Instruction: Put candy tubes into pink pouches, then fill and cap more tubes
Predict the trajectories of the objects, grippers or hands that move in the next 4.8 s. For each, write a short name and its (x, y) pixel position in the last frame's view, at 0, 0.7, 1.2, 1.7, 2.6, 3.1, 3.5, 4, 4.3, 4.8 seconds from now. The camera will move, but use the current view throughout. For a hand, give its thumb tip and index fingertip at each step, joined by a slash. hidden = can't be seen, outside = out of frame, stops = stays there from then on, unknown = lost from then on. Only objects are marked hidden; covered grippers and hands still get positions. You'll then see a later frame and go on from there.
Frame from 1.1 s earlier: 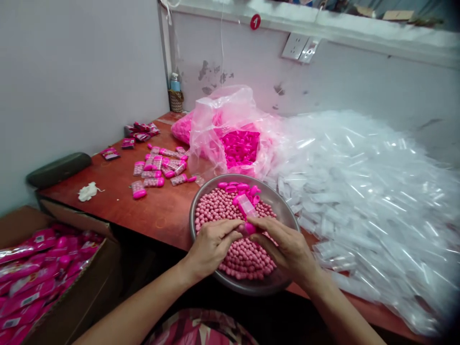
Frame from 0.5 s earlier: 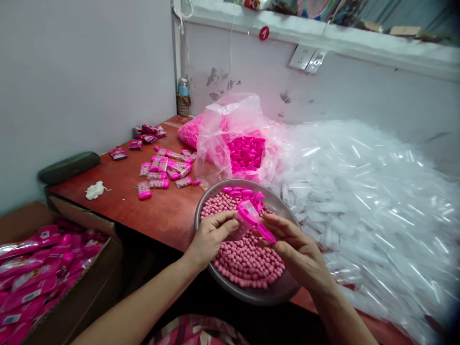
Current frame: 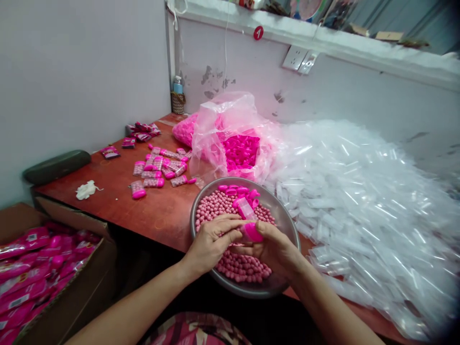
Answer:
candy-filled tube with pink cap: (247, 231) (195, 183) (192, 184) stops
candy-filled tube with pink cap: (153, 162) (153, 162) (153, 162) (147, 163) (246, 221) (249, 230) (232, 204) (180, 172) stops
empty clear tube with pink end: (244, 207) (244, 207) (244, 207) (244, 207) (244, 207) (244, 207) (244, 207) (244, 207) (244, 213) (249, 227)
left hand: (242, 233)/(253, 223) (185, 172)/(186, 162) (146, 166)/(156, 163) (157, 161)/(158, 156) (259, 229)/(257, 222) (257, 239)/(248, 246) (240, 210)/(238, 212) (205, 179)/(203, 167) (246, 216)/(245, 198) (251, 233)/(245, 227)
right hand: (256, 225)/(242, 225) (237, 205)/(229, 205) unknown

